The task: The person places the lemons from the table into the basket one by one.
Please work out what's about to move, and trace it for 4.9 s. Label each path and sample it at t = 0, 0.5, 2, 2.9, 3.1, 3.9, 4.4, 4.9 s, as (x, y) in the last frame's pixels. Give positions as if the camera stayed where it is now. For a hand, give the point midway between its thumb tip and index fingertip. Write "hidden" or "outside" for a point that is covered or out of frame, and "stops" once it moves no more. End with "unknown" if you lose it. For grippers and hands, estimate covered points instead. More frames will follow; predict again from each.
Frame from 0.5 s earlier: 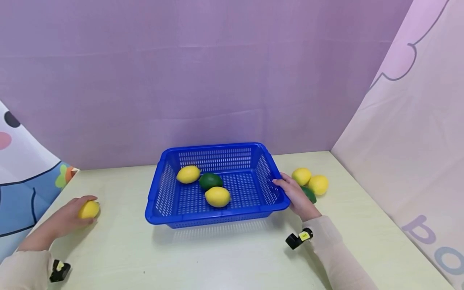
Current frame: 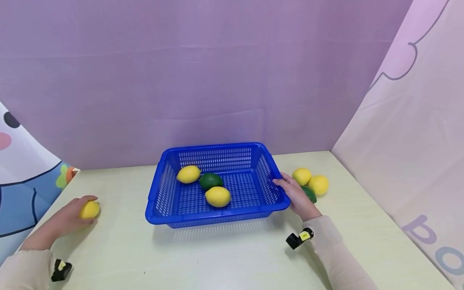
yellow lemon: (89, 210) (90, 209) (98, 192) (122, 182) (128, 182) (150, 176) (164, 178) (173, 184)
left hand: (93, 210) (94, 210) (106, 193) (130, 181) (135, 181) (159, 177) (172, 180) (181, 186)

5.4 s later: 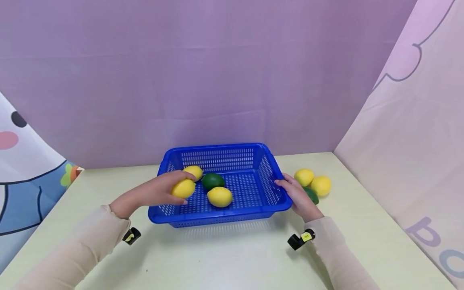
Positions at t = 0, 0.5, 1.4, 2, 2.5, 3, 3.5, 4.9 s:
yellow lemon: (183, 189) (188, 193) (192, 199) (191, 204) (191, 206) (189, 208) (189, 208) (185, 210)
left hand: (190, 192) (195, 197) (198, 202) (195, 206) (195, 207) (194, 209) (193, 209) (187, 189)

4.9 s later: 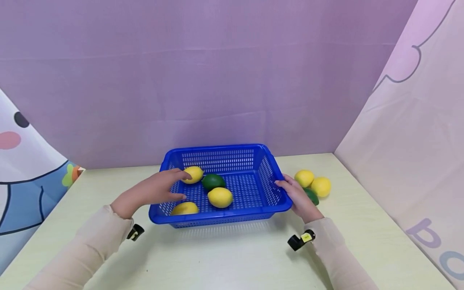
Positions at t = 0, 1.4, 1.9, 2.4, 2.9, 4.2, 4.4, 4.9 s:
left hand: (187, 189) (158, 159) (160, 164) (168, 170) (169, 175) stops
right hand: (275, 178) (275, 178) (275, 177) (275, 177) (274, 178) (289, 169) (292, 169) (300, 178)

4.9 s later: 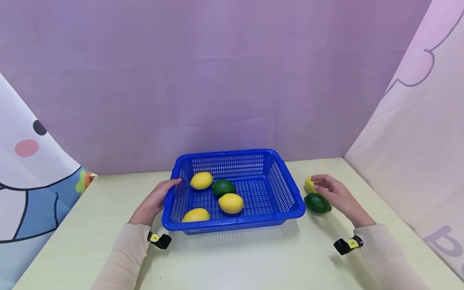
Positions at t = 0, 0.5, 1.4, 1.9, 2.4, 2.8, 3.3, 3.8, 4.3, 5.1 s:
green lemon: (318, 203) (318, 203) (316, 202) (316, 201) (316, 201) (314, 196) (310, 188) (306, 173) (294, 161) (266, 153)
right hand: (312, 182) (312, 196) (310, 201) (310, 202) (310, 202) (309, 196) (305, 187) (301, 173) (289, 161) (261, 150)

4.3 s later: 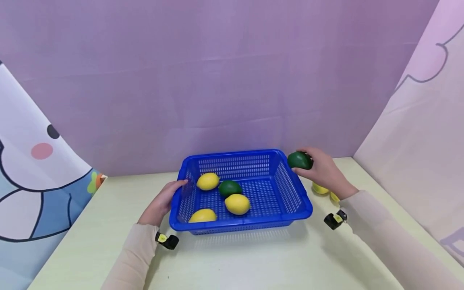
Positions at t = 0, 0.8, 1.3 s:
green lemon: (300, 161) (272, 153) (265, 157)
right hand: (295, 161) (266, 151) (259, 155)

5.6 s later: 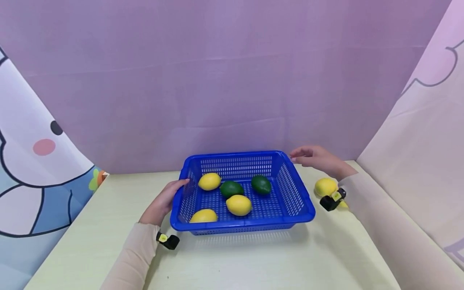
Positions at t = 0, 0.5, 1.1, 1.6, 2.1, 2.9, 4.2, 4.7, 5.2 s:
yellow lemon: (344, 198) (344, 198) (344, 198) (344, 198) (344, 198) (344, 196) (345, 196) (346, 194) (350, 190)
right hand: (291, 158) (308, 164) (327, 170) (337, 173) (339, 184) (342, 193) (342, 193) (344, 191) (347, 188)

